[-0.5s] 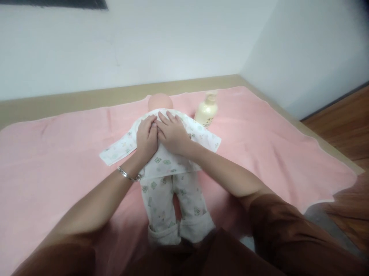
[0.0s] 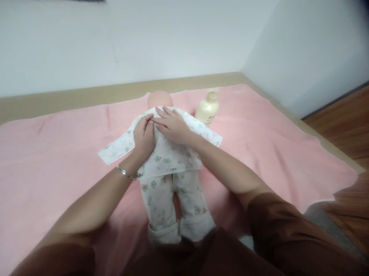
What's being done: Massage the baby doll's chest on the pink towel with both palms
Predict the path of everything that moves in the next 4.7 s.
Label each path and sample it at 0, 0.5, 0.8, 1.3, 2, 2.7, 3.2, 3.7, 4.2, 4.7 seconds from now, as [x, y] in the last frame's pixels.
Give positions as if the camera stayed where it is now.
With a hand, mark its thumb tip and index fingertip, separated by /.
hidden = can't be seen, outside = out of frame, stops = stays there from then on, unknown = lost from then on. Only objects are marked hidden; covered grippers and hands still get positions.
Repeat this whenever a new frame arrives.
left hand: [151, 123]/[154, 116] [149, 122]/[155, 117] [151, 122]/[155, 117] [145, 119]/[152, 115] [144, 121]/[153, 117] [161, 130]/[160, 117] [158, 127]/[154, 116] [157, 126]/[153, 116] [157, 127]/[155, 116] [152, 124]/[150, 115]
right hand: [157, 123]/[150, 120] [155, 133]/[148, 127] [161, 121]/[160, 111] [155, 134]/[146, 125] [154, 143]/[147, 127] [164, 119]/[162, 110] [163, 121]/[161, 111] [162, 122]/[160, 112] [162, 121]/[161, 112] [161, 130]/[164, 117]

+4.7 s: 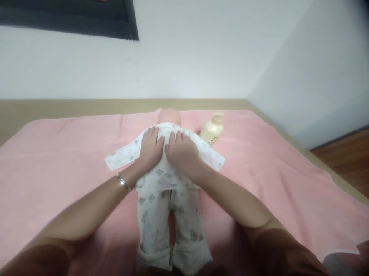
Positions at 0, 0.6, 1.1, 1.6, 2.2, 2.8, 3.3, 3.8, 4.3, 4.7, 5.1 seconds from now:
left hand: [160, 137]/[159, 129] [163, 139]/[163, 130] [164, 141]/[163, 131] [164, 138]/[163, 130] [167, 145]/[167, 134] [159, 138]/[161, 131] [160, 140]/[161, 131] [161, 140]/[162, 130] [162, 142]/[163, 133] [166, 145]/[163, 133] [164, 138]/[161, 133]
right hand: [167, 144]/[172, 133] [168, 142]/[171, 131] [172, 134]/[178, 127] [169, 143]/[173, 132] [168, 137]/[167, 126] [163, 147]/[160, 135] [167, 138]/[169, 127] [165, 147]/[165, 134] [167, 142]/[164, 131] [171, 134]/[175, 130] [173, 147]/[172, 144]

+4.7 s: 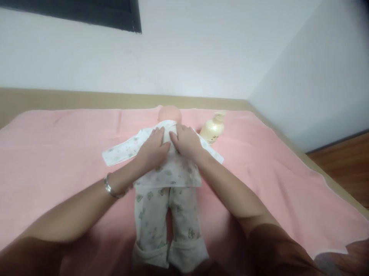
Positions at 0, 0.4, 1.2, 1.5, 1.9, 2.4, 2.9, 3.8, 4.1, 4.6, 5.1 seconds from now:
left hand: [167, 142]/[164, 130] [165, 135]/[161, 129] [161, 133]/[158, 138] [160, 135]/[156, 138] [164, 140]/[156, 140] [163, 134]/[159, 134] [166, 138]/[161, 129] [162, 136]/[165, 127] stops
right hand: [172, 131]/[176, 127] [174, 144]/[172, 142] [175, 146]/[178, 151] [170, 138]/[175, 141] [170, 134]/[176, 130] [168, 142]/[174, 140] [172, 132]/[177, 128] [169, 137]/[163, 126] [166, 139]/[160, 134] [166, 140]/[162, 132] [164, 137]/[160, 130]

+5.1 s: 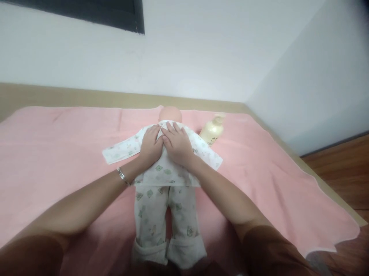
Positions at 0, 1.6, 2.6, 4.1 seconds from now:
left hand: [161, 137]/[164, 128] [183, 121]/[183, 118] [197, 95]/[211, 110] [108, 81]/[143, 72]
right hand: [165, 137]/[160, 129] [205, 119]/[192, 122] [209, 102]/[202, 113] [211, 109]/[207, 118]

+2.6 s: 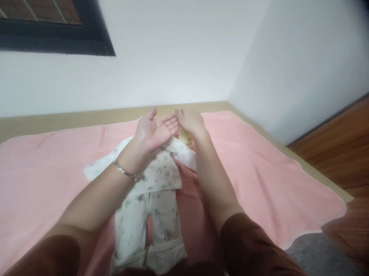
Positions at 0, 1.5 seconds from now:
left hand: [158, 105]/[179, 116] [61, 109]/[99, 95]

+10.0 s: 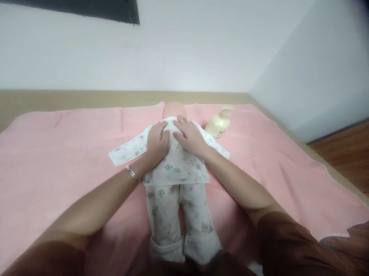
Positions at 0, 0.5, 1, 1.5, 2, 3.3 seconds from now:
right hand: [174, 133]/[172, 122] [175, 133]/[172, 122] [168, 141]/[160, 133] [170, 146]/[156, 135] [169, 149]/[159, 138] [173, 140]/[174, 125]

